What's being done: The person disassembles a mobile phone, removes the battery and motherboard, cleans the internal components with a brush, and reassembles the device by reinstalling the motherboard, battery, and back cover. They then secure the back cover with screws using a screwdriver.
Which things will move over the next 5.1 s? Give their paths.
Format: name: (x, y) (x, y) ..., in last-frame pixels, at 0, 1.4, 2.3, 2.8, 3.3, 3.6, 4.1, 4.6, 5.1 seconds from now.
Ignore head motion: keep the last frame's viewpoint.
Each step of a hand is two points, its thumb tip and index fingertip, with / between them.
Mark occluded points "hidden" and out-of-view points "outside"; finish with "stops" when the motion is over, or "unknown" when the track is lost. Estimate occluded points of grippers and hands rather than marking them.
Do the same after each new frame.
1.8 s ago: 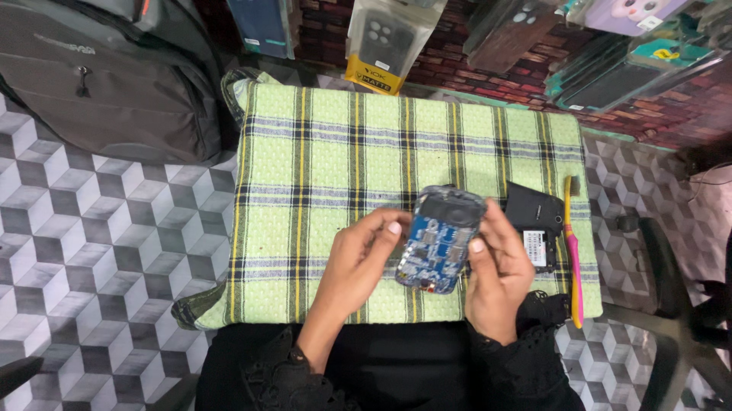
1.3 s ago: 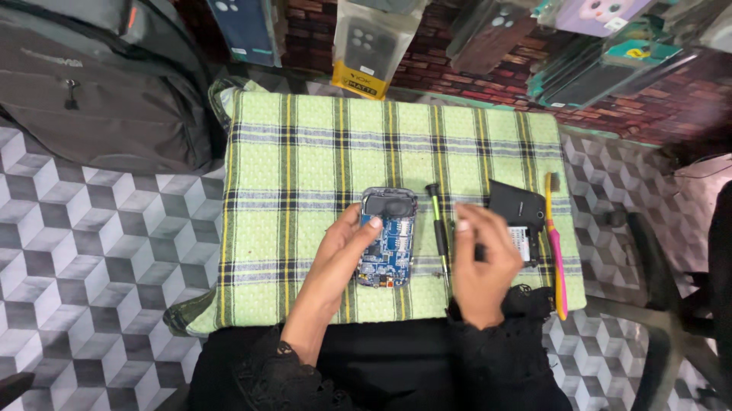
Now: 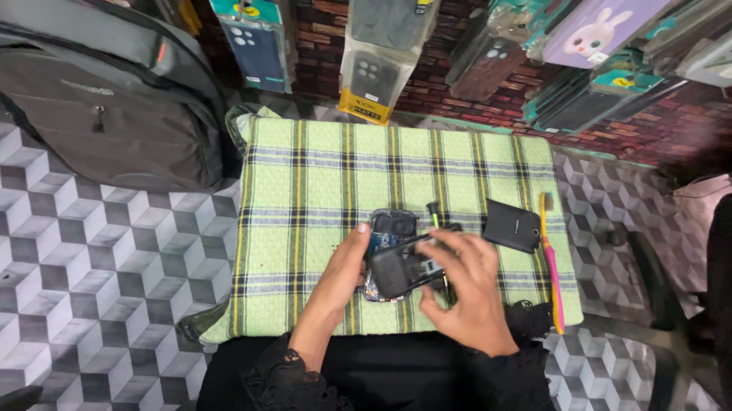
mobile phone body with blue circuit board: (389, 243) (383, 243) (397, 261) (388, 245) (380, 245) (378, 241) (384, 237) (378, 239) (391, 241)
black phone inner frame with white label: (414, 264) (407, 273) (401, 264) (419, 270) (403, 241) (405, 228) (379, 243) (405, 235) (444, 228)
left hand: (360, 230)/(368, 231) (367, 229)/(382, 222) (391, 246)/(400, 232) (367, 228)/(385, 223) (366, 226)/(377, 217) (361, 226)/(373, 214) (363, 230)/(370, 208) (368, 237)/(375, 214) (374, 265)/(379, 213)
right hand: (428, 291)/(422, 247) (441, 262)/(449, 236) (424, 251)/(439, 227) (453, 262)/(465, 212) (433, 247)/(447, 242) (434, 250)/(446, 243) (403, 262)/(412, 256) (425, 256)/(434, 239) (452, 249)/(455, 233)

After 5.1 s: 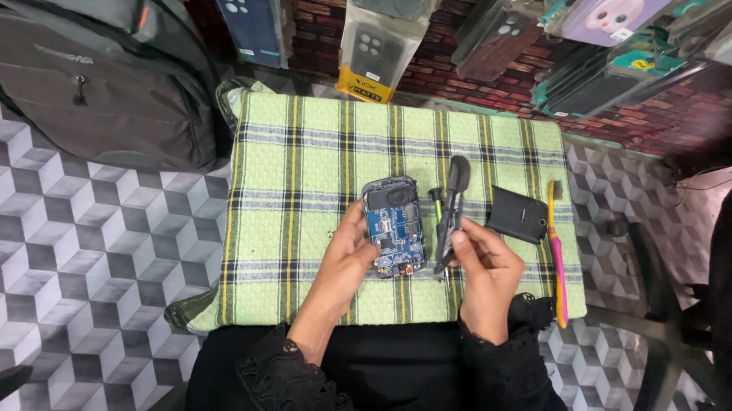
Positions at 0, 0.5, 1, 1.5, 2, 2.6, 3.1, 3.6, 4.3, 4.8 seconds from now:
black phone inner frame with white label: (451, 216) (481, 252) (482, 261) (476, 266) (398, 291) (485, 272) (453, 274) (425, 283) (446, 259) (454, 256)
left hand: (377, 252)/(383, 198) (374, 249)/(371, 194) (376, 248)/(379, 191) (376, 251)/(379, 194) (377, 244)/(370, 188) (373, 240)/(371, 189) (376, 243)/(376, 193) (379, 242)/(373, 191) (377, 237)/(369, 188) (380, 238)/(378, 191)
right hand: (458, 238)/(463, 221) (474, 238)/(459, 232) (462, 247)/(453, 243) (444, 255)/(447, 247) (419, 269)/(417, 257) (466, 252)/(469, 242) (448, 262)/(443, 248) (431, 259)/(431, 246) (448, 256)/(439, 231) (444, 238)/(447, 229)

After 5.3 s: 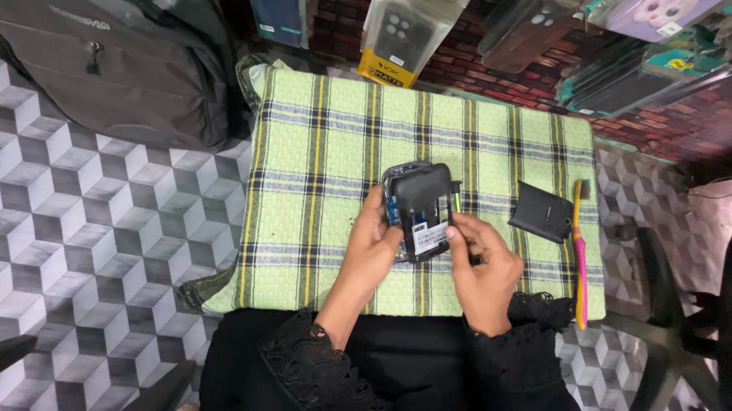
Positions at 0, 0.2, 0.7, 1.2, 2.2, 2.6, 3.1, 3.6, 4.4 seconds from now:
mobile phone body with blue circuit board: (406, 211) (408, 214) (413, 214) (410, 213) (421, 210) (431, 212) (443, 214) (444, 214) (457, 250)
black phone inner frame with white label: (424, 213) (422, 215) (418, 214) (413, 214) (433, 213) (442, 215) (446, 214) (446, 214) (456, 252)
left hand: (401, 229)/(405, 181) (397, 228)/(406, 183) (401, 212)/(405, 185) (392, 208)/(398, 182) (408, 233)/(376, 162) (417, 235)/(401, 164) (427, 234)/(408, 166) (422, 241)/(408, 173) (459, 266)/(458, 236)
right hand: (452, 229)/(458, 212) (446, 231)/(451, 211) (444, 229)/(452, 212) (437, 236)/(447, 224) (457, 232)/(463, 219) (463, 231)/(473, 222) (471, 230)/(482, 219) (472, 230)/(480, 212) (489, 246)/(470, 231)

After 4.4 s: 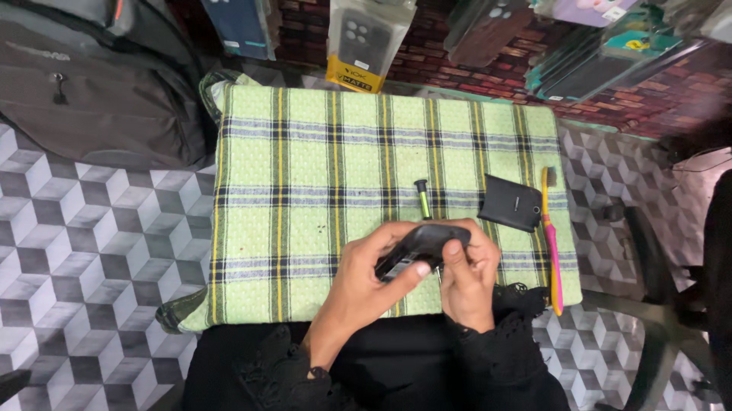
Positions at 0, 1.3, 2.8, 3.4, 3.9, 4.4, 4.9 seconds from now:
mobile phone body with blue circuit board: (421, 250) (412, 217) (381, 225) (394, 208) (400, 213) stops
black phone inner frame with white label: (421, 252) hidden (381, 225) (394, 208) (400, 213) stops
left hand: (423, 266)/(420, 236) (403, 265)/(399, 259) (362, 214)/(350, 189) (376, 219)/(384, 204) (379, 221)/(386, 199) (430, 266)/(389, 195) (423, 266)/(390, 198)
right hand: (451, 244)/(435, 230) (432, 252)/(431, 251) (409, 241)/(406, 227) (438, 235)/(420, 227) (430, 241)/(418, 230) (430, 238)/(425, 223) (429, 249)/(420, 231)

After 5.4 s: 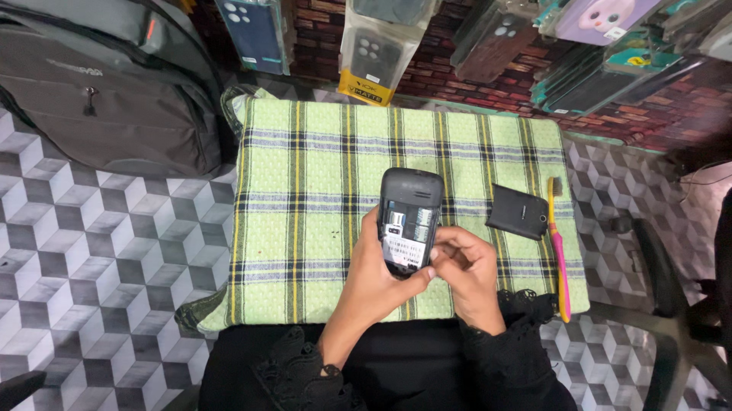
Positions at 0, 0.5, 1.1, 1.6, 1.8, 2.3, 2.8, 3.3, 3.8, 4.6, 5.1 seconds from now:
mobile phone body with blue circuit board: (408, 223) (397, 216) (414, 218) (423, 217) (418, 210) (404, 206) (408, 210) (431, 224) (433, 228) (451, 245) (397, 200)
black phone inner frame with white label: (408, 223) (397, 216) (414, 218) (423, 217) (418, 210) (404, 206) (408, 210) (431, 224) (433, 228) (451, 245) (397, 200)
left hand: (432, 270)/(393, 204) (437, 265)/(383, 209) (429, 263)/(396, 208) (420, 262)/(410, 225) (418, 255)/(410, 219) (400, 240)/(398, 212) (411, 255)/(404, 227) (418, 265)/(405, 240) (418, 265)/(405, 242) (422, 280)/(419, 253) (404, 238)/(395, 216)
right hand: (433, 254)/(427, 238) (435, 245)/(430, 229) (437, 242)/(438, 223) (443, 236)/(439, 222) (440, 234)/(439, 218) (423, 247)/(429, 216) (423, 247)/(430, 216) (452, 235)/(446, 214) (453, 232)/(445, 214) (482, 218)/(467, 209) (420, 247)/(417, 222)

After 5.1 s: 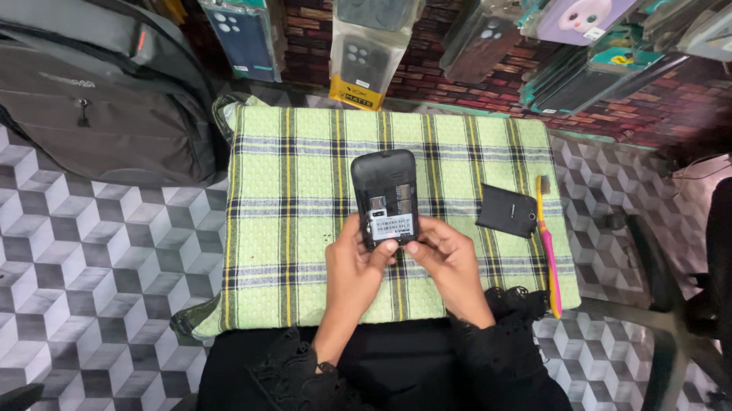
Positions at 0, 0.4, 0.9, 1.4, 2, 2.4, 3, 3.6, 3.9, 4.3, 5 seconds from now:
mobile phone body with blue circuit board: (385, 201) (395, 210) (393, 196) (396, 203) (408, 206) (373, 226) (382, 253) (379, 267) stops
black phone inner frame with white label: (385, 201) (395, 210) (393, 196) (396, 203) (408, 206) (373, 226) (382, 253) (379, 267) stops
green and black screwdriver: (416, 228) (416, 228) (416, 228) (416, 228) (416, 228) (416, 228) (427, 226) (474, 220) (479, 216) (476, 216) (440, 233)
left hand: (394, 238)/(384, 217) (402, 242)/(391, 225) (401, 250)/(402, 225) (388, 250)/(393, 220) (399, 262)/(407, 232) (360, 217)/(373, 204) (388, 238)/(385, 230) (362, 219)/(358, 212) (318, 230)/(319, 220) (317, 233)/(314, 228) (380, 253)/(378, 226)
right hand: (410, 247)/(407, 222) (412, 243)/(414, 227) (427, 234)/(415, 215) (417, 244)/(405, 228) (446, 234)/(419, 228) (473, 241)/(434, 239) (421, 232)/(430, 213) (477, 221)/(533, 182) (481, 217)/(540, 184) (478, 218)/(536, 185) (439, 241)/(502, 209)

